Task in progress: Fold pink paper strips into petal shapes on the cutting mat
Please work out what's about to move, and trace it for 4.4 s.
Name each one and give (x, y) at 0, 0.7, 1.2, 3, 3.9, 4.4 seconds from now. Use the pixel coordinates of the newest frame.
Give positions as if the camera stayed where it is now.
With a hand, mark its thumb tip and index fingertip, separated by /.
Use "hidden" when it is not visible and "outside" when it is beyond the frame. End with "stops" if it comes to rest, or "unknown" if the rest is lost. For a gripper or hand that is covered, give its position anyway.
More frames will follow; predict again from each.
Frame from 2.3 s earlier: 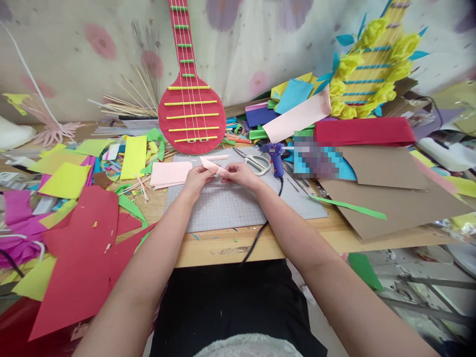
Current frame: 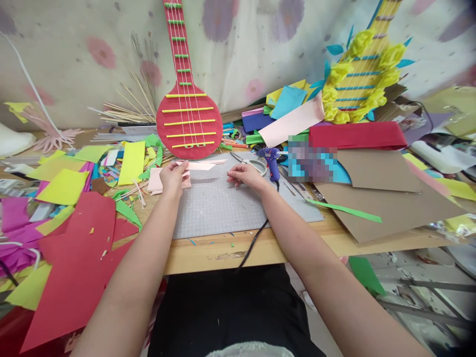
folded pale pink paper petal: (199, 166) (209, 160) stops
pale pink paper strip: (155, 179) (155, 179) (176, 177) (156, 143) (218, 178) (216, 183)
left hand: (189, 161)/(185, 162) (201, 156)/(197, 153) (178, 184)/(174, 180) (161, 133)/(159, 136) (213, 189)/(210, 174) (205, 180)/(200, 174)
right hand: (225, 173)/(229, 177) (224, 175)/(227, 178) (224, 176)/(226, 179) (180, 190)/(179, 178) (230, 183)/(228, 183) (228, 181)/(230, 168)

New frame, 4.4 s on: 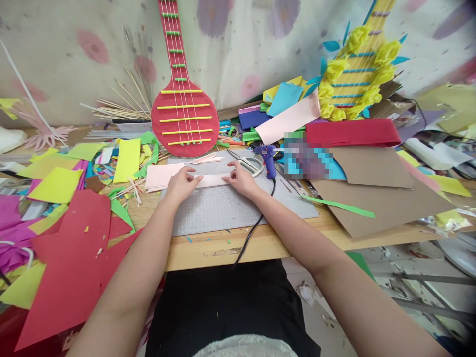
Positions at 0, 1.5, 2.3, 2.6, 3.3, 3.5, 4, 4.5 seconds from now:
left hand: (202, 178)/(196, 172) (198, 184)/(198, 183) (209, 186)/(199, 181) (211, 186)/(198, 181) (211, 187)/(198, 182) (211, 187)/(198, 182) (217, 184)/(206, 178) (205, 174)/(203, 171)
right hand: (224, 178)/(227, 166) (226, 176)/(225, 174) (221, 176)/(226, 174) (214, 184)/(226, 174) (234, 180)/(229, 174) (244, 172)/(242, 170) (258, 165)/(265, 164) (266, 152)/(266, 154)

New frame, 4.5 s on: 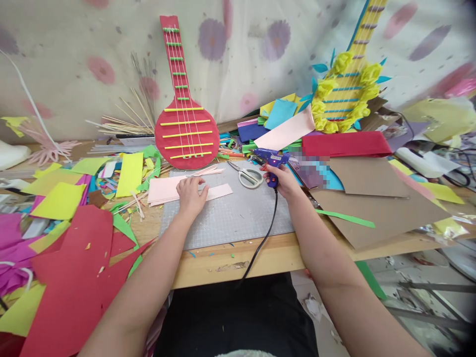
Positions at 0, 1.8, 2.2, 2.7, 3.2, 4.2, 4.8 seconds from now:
blue hot glue gun: (272, 163) hidden (89, 182) (90, 182) (92, 188) stops
right hand: (266, 165)/(266, 166) (227, 190)/(225, 184) (225, 194)/(223, 189) (225, 195)/(222, 189) (227, 191)/(224, 187) (223, 197)/(216, 199) (227, 195)/(217, 192)

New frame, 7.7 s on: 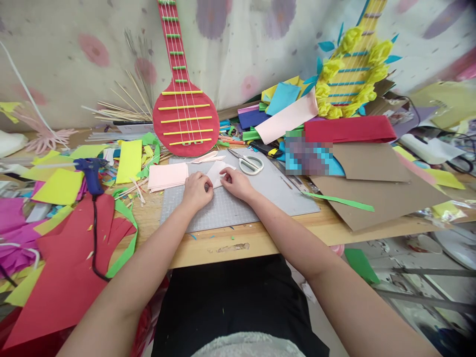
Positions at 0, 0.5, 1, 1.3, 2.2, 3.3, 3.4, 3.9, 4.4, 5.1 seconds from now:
left hand: (209, 188)/(211, 187) (214, 184)/(211, 187) (216, 184)/(217, 183) (218, 184)/(217, 182) (215, 186)/(216, 183) (203, 185)/(215, 178) (204, 191)/(217, 177) (209, 184)/(217, 177) (212, 182)/(212, 164) (211, 181)/(210, 168)
right hand: (223, 181)/(220, 175) (223, 181)/(221, 178) (224, 180)/(221, 179) (223, 183)/(220, 177) (234, 180)/(226, 174) (223, 182)/(219, 179) (219, 186)/(216, 181) (223, 184)/(219, 182) (217, 185)/(218, 178) (219, 181)/(217, 183)

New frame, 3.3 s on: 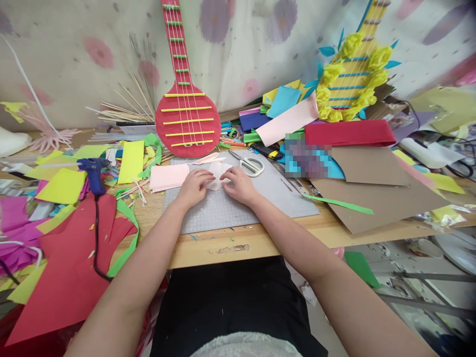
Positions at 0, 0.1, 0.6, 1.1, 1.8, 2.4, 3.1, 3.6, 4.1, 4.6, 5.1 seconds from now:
left hand: (204, 186)/(216, 179) (205, 192)/(217, 178) (210, 186)/(218, 178) (213, 183)/(213, 166) (211, 182)/(211, 169) (211, 183)/(215, 174) (212, 182)/(215, 176) (207, 183)/(212, 173) (208, 181)/(212, 172) (211, 181)/(211, 174) (211, 183)/(211, 176)

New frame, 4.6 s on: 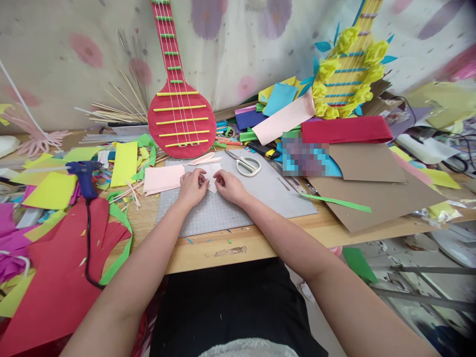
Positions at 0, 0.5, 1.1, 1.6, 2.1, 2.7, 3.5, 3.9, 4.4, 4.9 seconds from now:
pale pink paper strip: (211, 177) (211, 176) (210, 173) (210, 173) (210, 173) (210, 174) (209, 175) (210, 181) (204, 168) (209, 175)
left hand: (207, 182)/(207, 175) (207, 184)/(207, 177) (207, 184)/(209, 184) (205, 185)/(209, 183) (198, 183)/(209, 182) (205, 185)/(210, 183) (198, 182)/(201, 172) (196, 180)/(201, 169) (210, 187)/(209, 178) (194, 188)/(204, 174)
right hand: (218, 183)/(213, 179) (217, 183)/(213, 181) (213, 187)/(212, 182) (213, 188)/(212, 183) (210, 186)/(212, 183) (213, 190)/(212, 183) (226, 179)/(223, 173) (229, 176)/(225, 171) (230, 176)/(225, 171) (208, 192)/(208, 180)

